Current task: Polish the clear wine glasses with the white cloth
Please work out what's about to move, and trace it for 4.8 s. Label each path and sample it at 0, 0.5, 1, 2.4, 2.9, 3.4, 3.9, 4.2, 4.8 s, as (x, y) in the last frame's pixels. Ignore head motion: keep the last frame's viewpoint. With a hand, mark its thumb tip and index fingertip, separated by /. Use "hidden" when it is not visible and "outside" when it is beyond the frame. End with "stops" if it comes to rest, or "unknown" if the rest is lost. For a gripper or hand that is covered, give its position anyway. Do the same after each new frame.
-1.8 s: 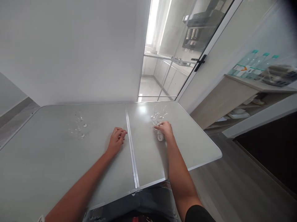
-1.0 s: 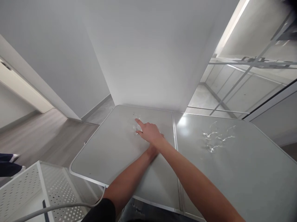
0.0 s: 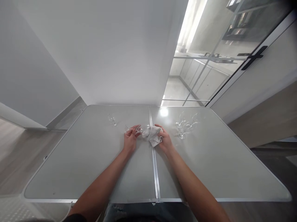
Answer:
white cloth: (154, 136) (153, 132) (146, 135) (143, 134) (146, 134) (160, 132) (166, 124) (152, 129) (150, 128)
clear wine glass: (138, 131) (141, 132) (140, 134) (139, 133) (140, 133) (153, 137) (152, 135) (150, 132) (147, 132)
left hand: (135, 129)/(137, 127) (140, 132)/(140, 129) (138, 131)/(141, 131) (136, 129)/(139, 130) (136, 130)/(138, 131) (145, 134)/(149, 135) (150, 138)/(152, 142) (148, 138)/(150, 141) (147, 135)/(146, 143)
right hand: (157, 132)/(156, 125) (154, 131)/(155, 129) (148, 141)/(152, 124) (147, 145)/(141, 131) (150, 140)/(146, 127) (164, 132)/(163, 122) (173, 128)/(174, 122) (159, 131)/(154, 132) (150, 135)/(146, 128)

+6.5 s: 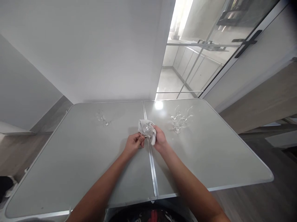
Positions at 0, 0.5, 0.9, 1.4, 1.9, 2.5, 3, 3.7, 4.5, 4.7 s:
white cloth: (148, 130) (138, 135) (141, 137) (140, 135) (139, 136) (141, 142) (141, 141) (147, 131) (143, 133) (141, 136)
clear wine glass: (146, 131) (135, 129) (136, 130) (133, 131) (132, 131) (133, 134) (134, 133) (134, 131) (128, 135) (128, 135)
left hand: (144, 136)/(143, 143) (138, 134)/(139, 140) (136, 133)/(137, 137) (133, 132)/(132, 125) (132, 131)/(132, 124) (131, 132)/(135, 125) (132, 132)/(134, 125) (129, 132)/(130, 123) (138, 134)/(134, 132) (137, 133)/(134, 132)
right hand: (151, 125)/(151, 130) (140, 133)/(139, 134) (139, 135)/(140, 129) (137, 138)/(138, 138) (137, 137)/(139, 138) (139, 136)/(138, 141) (139, 135)/(140, 141) (151, 126)/(148, 127) (144, 132)/(142, 129) (143, 136)/(141, 132)

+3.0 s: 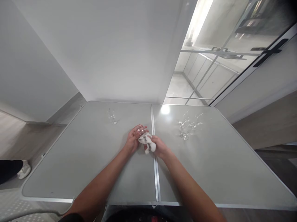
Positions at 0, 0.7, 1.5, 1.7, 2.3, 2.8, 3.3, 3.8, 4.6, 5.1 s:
white cloth: (148, 142) (154, 133) (150, 134) (148, 137) (147, 136) (149, 138) (175, 141) (209, 145) (198, 146) (202, 152)
clear wine glass: (142, 133) (142, 131) (136, 134) (136, 133) (135, 132) (136, 130) (147, 137) (270, 149) (197, 130) (201, 134)
clear wine glass: (112, 117) (112, 117) (112, 117) (112, 117) (112, 117) (112, 117) (112, 117) (112, 117) (112, 117) (111, 123)
left hand: (139, 132)/(142, 125) (136, 132)/(138, 123) (145, 134)/(141, 133) (144, 133)/(141, 132) (143, 131)/(138, 130) (142, 131)/(138, 129) (151, 138)/(150, 132) (143, 133)/(146, 131) (143, 133)/(147, 135) (117, 126)/(117, 125)
right hand: (146, 136)/(146, 142) (158, 129)/(155, 129) (151, 133)/(149, 131) (149, 137)/(148, 133) (149, 138)/(148, 134) (152, 136)/(152, 135) (148, 138)/(146, 134) (217, 133)/(215, 132) (198, 134)/(198, 135) (200, 142)/(206, 143)

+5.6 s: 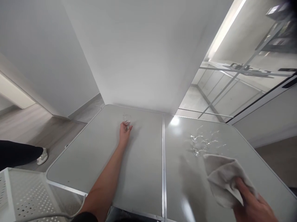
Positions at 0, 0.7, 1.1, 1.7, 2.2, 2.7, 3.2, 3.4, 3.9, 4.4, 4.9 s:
white cloth: (226, 179) (165, 142) (162, 150) (165, 146) (165, 146) (167, 148) (166, 149) (166, 149) (175, 141) (167, 142) (159, 140)
clear wine glass: (127, 123) (155, 143) (158, 149) (160, 146) (161, 146) (164, 148) (163, 149) (161, 146) (163, 146) (163, 142) (161, 144)
left hand: (131, 125)/(127, 121) (155, 149)/(154, 139) (158, 155)/(157, 154) (160, 152)/(159, 144) (161, 153)/(159, 145) (162, 152)/(159, 155) (162, 154)/(159, 154) (158, 151)/(159, 144) (162, 149)/(163, 147) (162, 145)/(161, 152) (161, 150)/(158, 155)
right hand: (228, 188)/(231, 177) (164, 146)/(166, 133) (166, 153)/(163, 139) (171, 143)/(171, 134) (171, 146)/(167, 136) (173, 145)/(169, 137) (171, 146)/(166, 142) (170, 143)/(166, 137) (183, 139)/(183, 134) (173, 141)/(168, 140) (162, 151)/(158, 148)

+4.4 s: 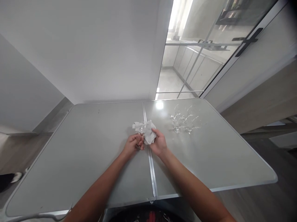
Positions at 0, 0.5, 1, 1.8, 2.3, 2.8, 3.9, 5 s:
white cloth: (146, 131) (139, 131) (151, 130) (147, 129) (142, 134) (142, 133) (139, 139) (140, 139)
clear wine glass: (141, 132) (140, 134) (149, 137) (148, 135) (137, 129) (136, 128) (135, 134) (136, 133)
left hand: (142, 135)/(143, 141) (144, 139)/(141, 145) (147, 142)/(144, 149) (147, 142)/(145, 146) (140, 133)/(140, 140) (140, 134)/(142, 139) (140, 137)/(134, 127) (137, 136)/(135, 128)
right hand: (152, 128)/(147, 128) (142, 141)/(139, 138) (156, 124)/(153, 129) (153, 126)/(150, 127) (143, 132)/(140, 132) (143, 135)/(141, 128) (140, 139)/(136, 134) (139, 141)/(138, 137)

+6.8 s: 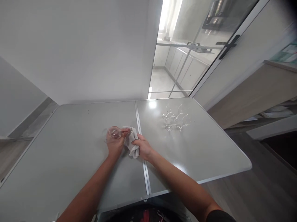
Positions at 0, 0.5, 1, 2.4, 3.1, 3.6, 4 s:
white cloth: (133, 143) (138, 144) hidden (184, 150) (135, 142) (133, 144) (131, 147)
clear wine glass: (116, 134) (123, 134) (130, 135) (178, 132) (181, 137) stops
left hand: (127, 131)/(118, 130) (132, 134)/(128, 133) (136, 138)/(135, 136) (132, 135)/(134, 137) (133, 139)/(135, 137) (128, 132)/(132, 133) (130, 134)/(129, 138)
right hand: (133, 143)/(131, 140) (132, 141)/(130, 134) (136, 138)/(135, 137) (179, 138)/(184, 136) (137, 133)/(136, 129) (138, 136)/(137, 129) (136, 137)/(139, 142)

